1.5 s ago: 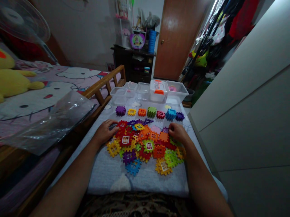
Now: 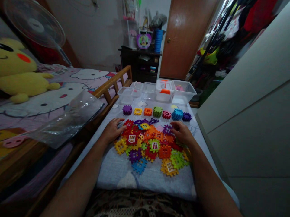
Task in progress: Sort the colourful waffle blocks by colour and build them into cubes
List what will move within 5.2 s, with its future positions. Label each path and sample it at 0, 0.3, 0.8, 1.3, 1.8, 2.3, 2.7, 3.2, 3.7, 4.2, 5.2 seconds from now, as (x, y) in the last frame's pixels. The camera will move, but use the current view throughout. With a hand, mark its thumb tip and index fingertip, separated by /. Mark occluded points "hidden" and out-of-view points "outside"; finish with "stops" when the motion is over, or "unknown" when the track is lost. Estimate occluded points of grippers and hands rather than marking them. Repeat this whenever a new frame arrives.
purple lattice waffle block: (168, 130) (168, 131) (167, 131) (143, 117) (127, 108) stops
dark indigo waffle block: hidden (115, 135) (115, 135) (115, 135) (115, 135) (115, 135) (115, 135) (115, 135) (115, 135) (144, 126) (161, 130)
left hand: (127, 126)/(125, 121) (146, 129)/(148, 121) (167, 138)/(165, 130) (141, 121)/(144, 112) (122, 111)/(128, 106) (123, 112)/(128, 104) (124, 112)/(129, 106) (121, 121)/(125, 117) (115, 141)/(121, 132) (144, 133)/(145, 119) (159, 134)/(159, 124)
right hand: (171, 130)/(170, 125) (171, 128)/(172, 126) (170, 127)/(172, 126) (171, 128)/(172, 126) (170, 129)/(170, 127) (170, 129)/(169, 127) (170, 129)/(169, 128) (170, 129)/(170, 128) (170, 129)/(170, 128) (169, 128)/(169, 127) (158, 136)/(158, 125)

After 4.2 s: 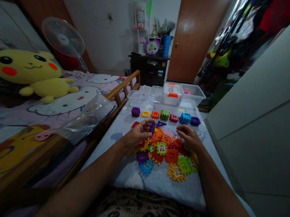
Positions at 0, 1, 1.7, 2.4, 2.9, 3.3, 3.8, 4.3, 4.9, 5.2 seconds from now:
dark indigo waffle block: (152, 128) (169, 133) (176, 129) (177, 130) (181, 128) (173, 130) (173, 130) (189, 122) (196, 118) (196, 119)
dark indigo waffle block: (152, 124) (152, 124) (152, 124) (154, 121) (173, 131) (173, 132) (172, 132) (188, 124) (195, 121) (195, 121)
left hand: (152, 135)/(153, 121) (166, 137)/(167, 127) (143, 125)/(148, 123) (153, 124)/(158, 121) (170, 126)/(178, 125) (149, 123)/(152, 120) (137, 124)/(137, 122) stops
right hand: (177, 132)/(176, 130) (166, 139)/(166, 128) (174, 134)/(174, 126) (175, 134)/(176, 125) (180, 133)/(179, 122) (174, 135)/(172, 127) (173, 135)/(171, 127) (189, 127)/(189, 117) (198, 124)/(195, 113) (198, 124)/(194, 114)

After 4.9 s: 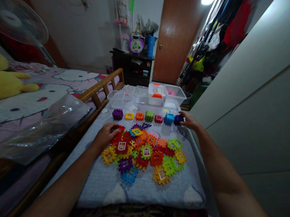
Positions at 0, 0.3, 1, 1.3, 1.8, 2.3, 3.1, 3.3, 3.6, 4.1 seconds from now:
lime green frame waffle block: (175, 144) (175, 144) (175, 144) (175, 142) (168, 135) stops
lime green frame waffle block: (172, 145) (172, 145) (172, 145) (172, 145) (172, 145) (172, 145) (174, 139) (174, 139) (176, 138) (169, 132)
right hand: (181, 123)/(178, 113) (181, 123)/(177, 114) (176, 137)/(174, 131) (174, 145)/(172, 137) (169, 139)/(166, 131) (170, 149)/(171, 141) (176, 134)/(173, 135) (175, 135)/(174, 132) (173, 143)/(173, 135) (167, 137)/(168, 130)

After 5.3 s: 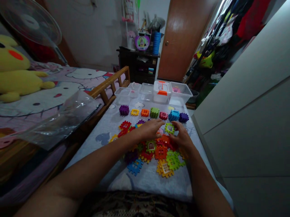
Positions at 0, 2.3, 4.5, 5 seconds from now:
lime green frame waffle block: (169, 128) (114, 111) hidden (116, 111)
lime green frame waffle block: (170, 127) (114, 110) hidden (116, 110)
left hand: (160, 135)/(165, 126) (115, 115)/(111, 115) unknown

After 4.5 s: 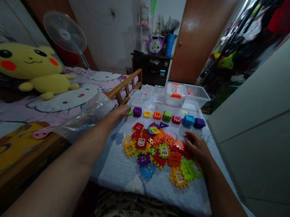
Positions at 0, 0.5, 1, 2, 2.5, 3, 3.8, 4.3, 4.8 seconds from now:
orange waffle block: (179, 145) (179, 145) (179, 145) (179, 145) (180, 144) (180, 143) (181, 138) (174, 138) (174, 137)
right hand: (186, 140)/(184, 134) (186, 140)/(184, 134) (186, 140)/(184, 134) (187, 140)/(185, 137) (183, 143)/(181, 138) (181, 147)/(179, 137) (179, 140)/(177, 136) (169, 143)/(168, 136) (177, 136)/(176, 135)

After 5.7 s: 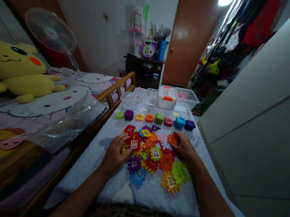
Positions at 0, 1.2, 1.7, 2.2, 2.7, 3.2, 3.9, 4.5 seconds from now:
orange waffle block: (173, 139) (171, 139) (160, 126) (151, 115) stops
orange waffle block: (172, 140) (171, 141) (160, 128) (151, 117) (152, 119) hidden hidden hidden
red frame waffle block: hidden (178, 153) (178, 153) (178, 153) (178, 153) (178, 153) (172, 150) (168, 140)
left hand: (131, 147)/(130, 138) (168, 142)/(170, 136) (158, 132)/(159, 125) (149, 121)/(150, 116) (148, 123)/(152, 115) (140, 139)/(141, 128) (129, 138)/(128, 134) (130, 139)/(129, 135)
right hand: (172, 144)/(172, 134) (180, 135)/(179, 131) (180, 136)/(178, 132) (180, 136)/(178, 132) (179, 136)/(178, 132) (174, 145)/(173, 144) (165, 152)/(166, 151) (171, 140)/(173, 140)

